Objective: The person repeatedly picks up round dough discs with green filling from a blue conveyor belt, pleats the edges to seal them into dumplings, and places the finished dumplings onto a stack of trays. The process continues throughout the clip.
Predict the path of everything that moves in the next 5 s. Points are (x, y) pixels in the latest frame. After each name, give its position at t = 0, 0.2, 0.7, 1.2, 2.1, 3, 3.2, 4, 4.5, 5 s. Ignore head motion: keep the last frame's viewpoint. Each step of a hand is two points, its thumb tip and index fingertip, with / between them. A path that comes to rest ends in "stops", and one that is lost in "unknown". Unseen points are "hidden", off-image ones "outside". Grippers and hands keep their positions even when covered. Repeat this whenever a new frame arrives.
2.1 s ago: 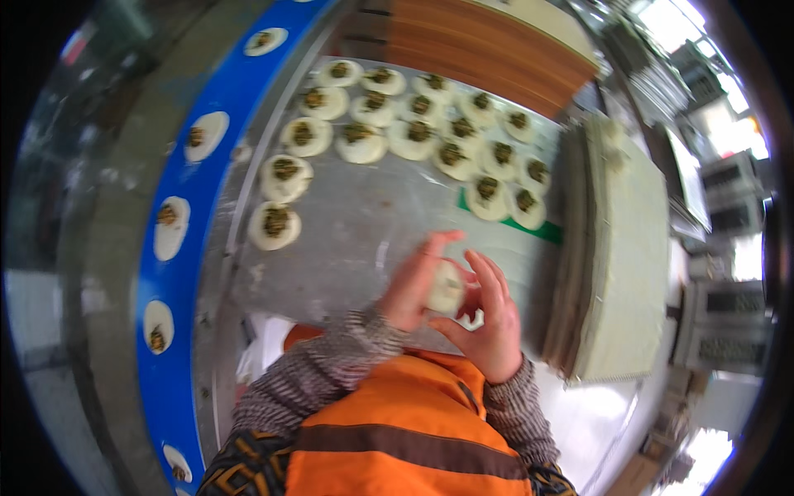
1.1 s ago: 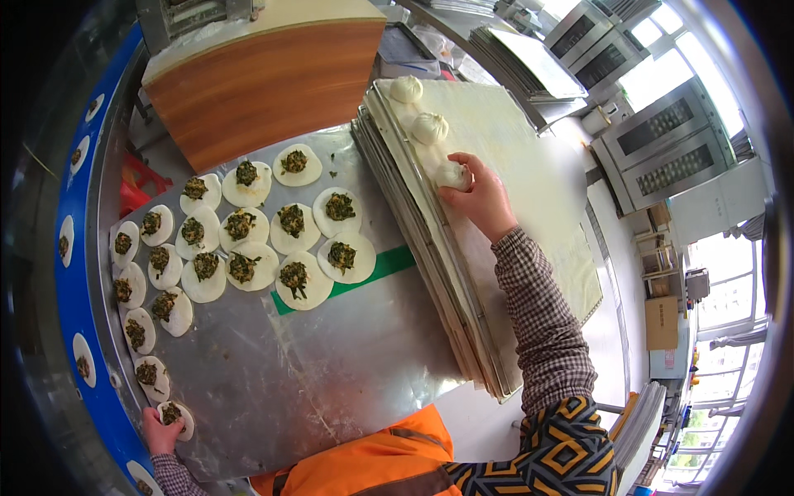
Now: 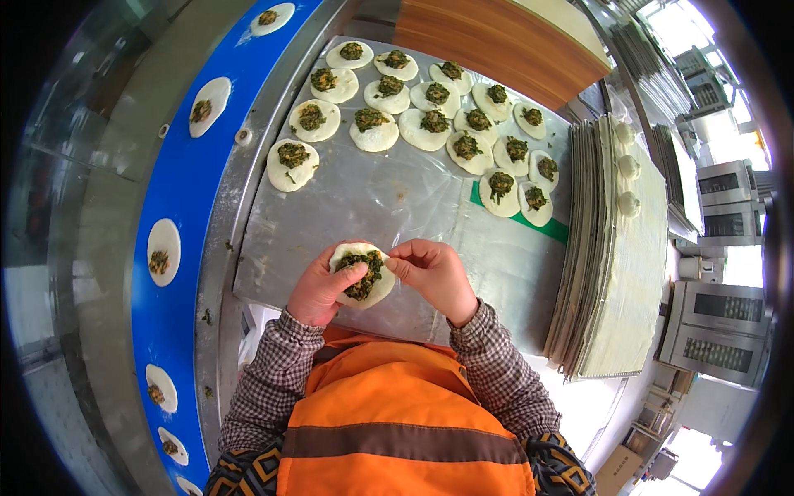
dough wrapper with green filling: (361, 274) (374, 281) (386, 292) (397, 291) (404, 275) (410, 272) (410, 259) (414, 260) (417, 260) (423, 257)
left hand: (362, 265)/(366, 246) (381, 275)/(383, 255) (401, 286)/(404, 274) (402, 283)/(414, 268) (406, 279)/(411, 263) (408, 277)/(414, 261) (410, 258)/(414, 247) (405, 262)/(416, 251) (409, 256)/(422, 249) (415, 243)/(427, 244)
right hand: (388, 262)/(386, 258) (400, 269)/(399, 265) (411, 281)/(409, 270) (420, 283)/(424, 275) (417, 278)/(419, 273) (423, 276)/(424, 272) (425, 271)/(422, 266) (423, 268)/(425, 258) (427, 266)/(426, 262) (431, 264)/(430, 258)

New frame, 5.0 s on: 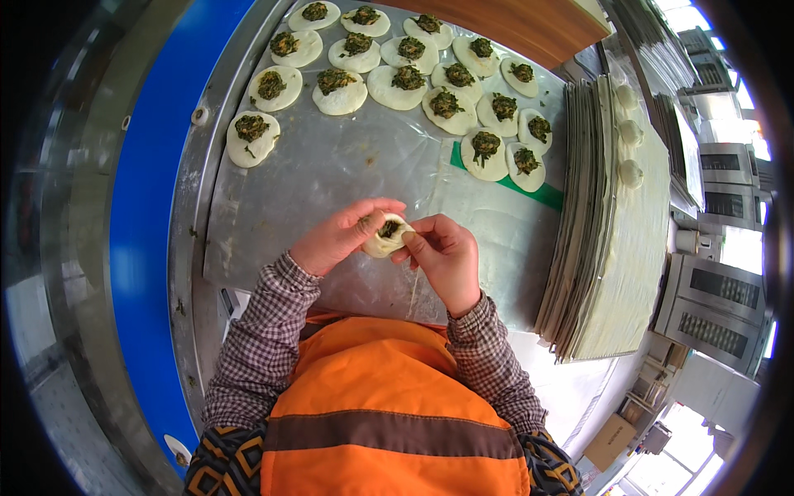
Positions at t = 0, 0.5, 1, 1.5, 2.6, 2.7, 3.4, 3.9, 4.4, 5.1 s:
dough wrapper with green filling: (386, 236) (379, 239) (376, 245) (373, 256) (370, 257) (369, 253) (375, 233) (363, 272) (398, 298) (624, 217)
left hand: (384, 215)/(400, 215) (371, 194)/(391, 227) (375, 204)/(394, 222) (382, 212)/(395, 241) (323, 195)/(393, 222) (346, 200)/(399, 237) (342, 184)/(397, 226) (326, 194)/(380, 248) (344, 212)/(417, 194) (231, 167)/(252, 172)
right hand: (405, 237)/(404, 231) (398, 244)/(401, 228) (396, 254)/(402, 240) (393, 262)/(393, 247) (387, 277)/(387, 265) (376, 275)/(376, 264) (384, 228)/(383, 218) (386, 285)/(377, 268) (383, 323)/(407, 265) (614, 227)/(625, 215)

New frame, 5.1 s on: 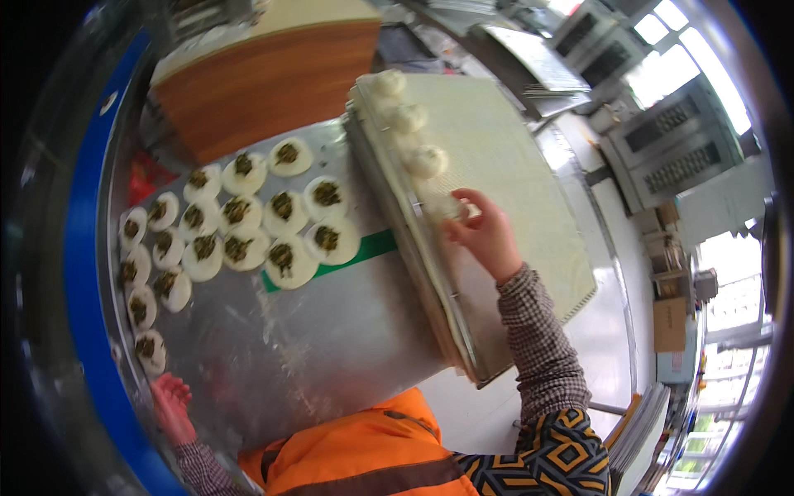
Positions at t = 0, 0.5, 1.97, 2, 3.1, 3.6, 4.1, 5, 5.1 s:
dough wrapper with green filling: (449, 211) (482, 213) (451, 225) stops
dough wrapper with green filling: (150, 352) (158, 347) (234, 399) (236, 400) (252, 403) (246, 399) (252, 401) stops
left hand: (150, 381)/(167, 372) (150, 343)/(138, 330) (226, 392)/(225, 373) (230, 392)/(228, 373) (253, 399)/(252, 377) (242, 394)/(246, 371) (255, 401)/(257, 378) (254, 389)/(251, 372) (259, 392)/(258, 374)
right hand: (453, 224)/(461, 199) (478, 220)/(489, 192) (237, 387)/(237, 377) (241, 387)/(239, 378) (255, 391)/(249, 382) (259, 390)/(253, 379) (263, 390)/(256, 383) (263, 390)/(252, 379) (260, 392)/(249, 383)

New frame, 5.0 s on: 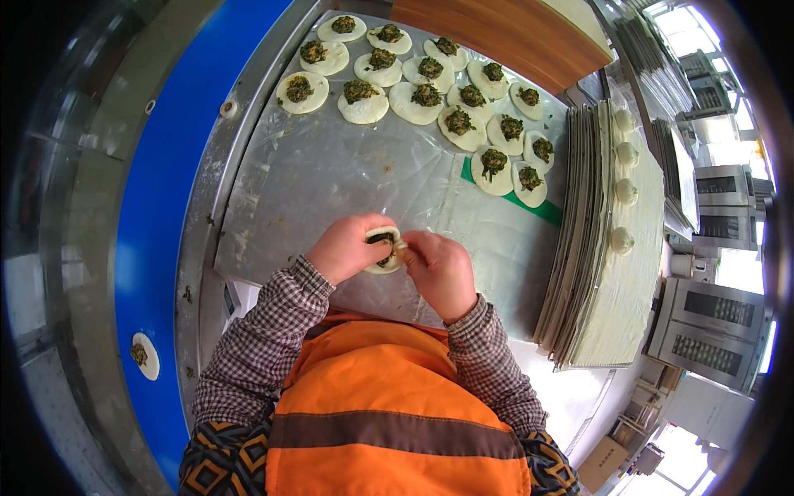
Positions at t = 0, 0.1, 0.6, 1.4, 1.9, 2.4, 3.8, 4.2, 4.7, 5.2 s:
dough wrapper with green filling: (383, 249) (381, 253) (386, 240) (390, 239) (379, 240) (380, 242) (383, 250) (414, 225) (434, 196) (449, 218)
left hand: (392, 246)/(395, 229) (387, 253)/(394, 236) (392, 238)/(403, 224) (381, 210)/(401, 214) (367, 200)/(392, 238) (376, 204)/(396, 224) (381, 192)/(403, 236) (401, 172)/(430, 191) (434, 148)/(451, 184) (459, 159)/(471, 205)
right hand: (406, 254)/(406, 236) (406, 252)/(406, 236) (401, 248)/(405, 242) (406, 243)/(408, 236) (401, 246)/(406, 230) (395, 247)/(402, 235) (401, 262)/(404, 237) (426, 242)/(434, 226) (494, 190)/(499, 185) (487, 211)/(490, 206)

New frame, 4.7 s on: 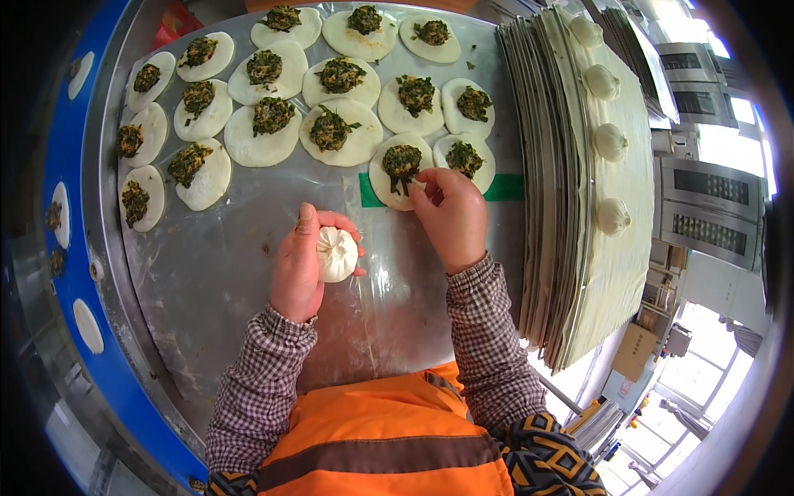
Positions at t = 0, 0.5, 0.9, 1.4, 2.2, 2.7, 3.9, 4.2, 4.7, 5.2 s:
dough wrapper with green filling: (335, 254) (363, 282) (356, 350) (430, 396) (603, 288) stops
dough wrapper with green filling: (140, 200) (140, 200) (140, 200) (140, 200) (140, 200) (151, 194) (293, 359) (300, 370) (295, 359) (296, 353)
left hand: (301, 204)/(351, 229) (334, 222)/(381, 263) (314, 320)/(380, 338) (412, 382)/(453, 301) (138, 224)/(128, 206) (154, 207)/(136, 180) (300, 350)/(296, 319) (312, 366)/(315, 336) (302, 363)/(295, 320) (301, 355)/(299, 317)
right hand: (418, 191)/(424, 182) (403, 274)/(405, 267) (379, 392)/(382, 386) (417, 410)/(448, 397) (623, 298)/(652, 283) (545, 269)/(557, 243) (308, 340)/(307, 328) (319, 353)/(317, 340) (316, 349)/(315, 340) (322, 343)/(319, 332)

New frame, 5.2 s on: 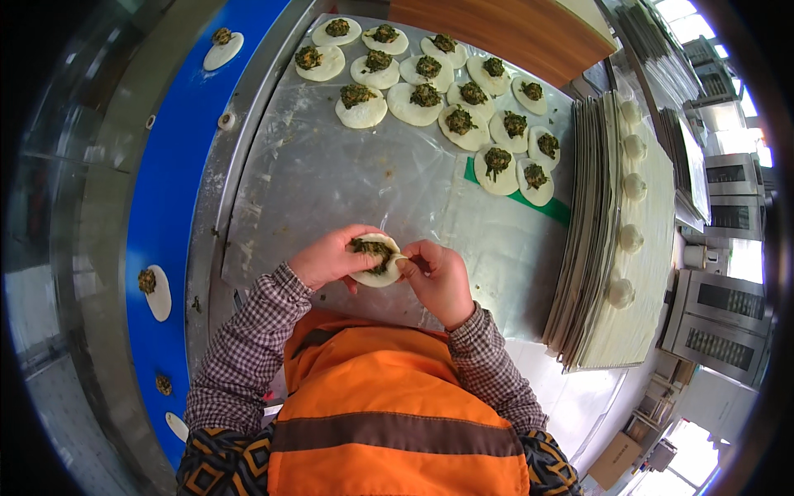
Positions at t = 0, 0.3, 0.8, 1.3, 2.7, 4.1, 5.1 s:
dough wrapper with green filling: (375, 259) (378, 259) (383, 251) (386, 236) (399, 233) (399, 250) (433, 228)
left hand: (382, 259)/(388, 236) (380, 262)/(389, 241) (385, 251)/(388, 231) (390, 228)/(396, 218) (377, 204)/(403, 215) (403, 237)/(410, 229) (415, 187)/(437, 220)
right hand: (399, 261)/(400, 253) (403, 251)/(406, 244) (400, 252)/(401, 250) (409, 243)/(409, 239) (415, 241)/(420, 234) (413, 261)/(417, 246) (439, 249)/(444, 234)

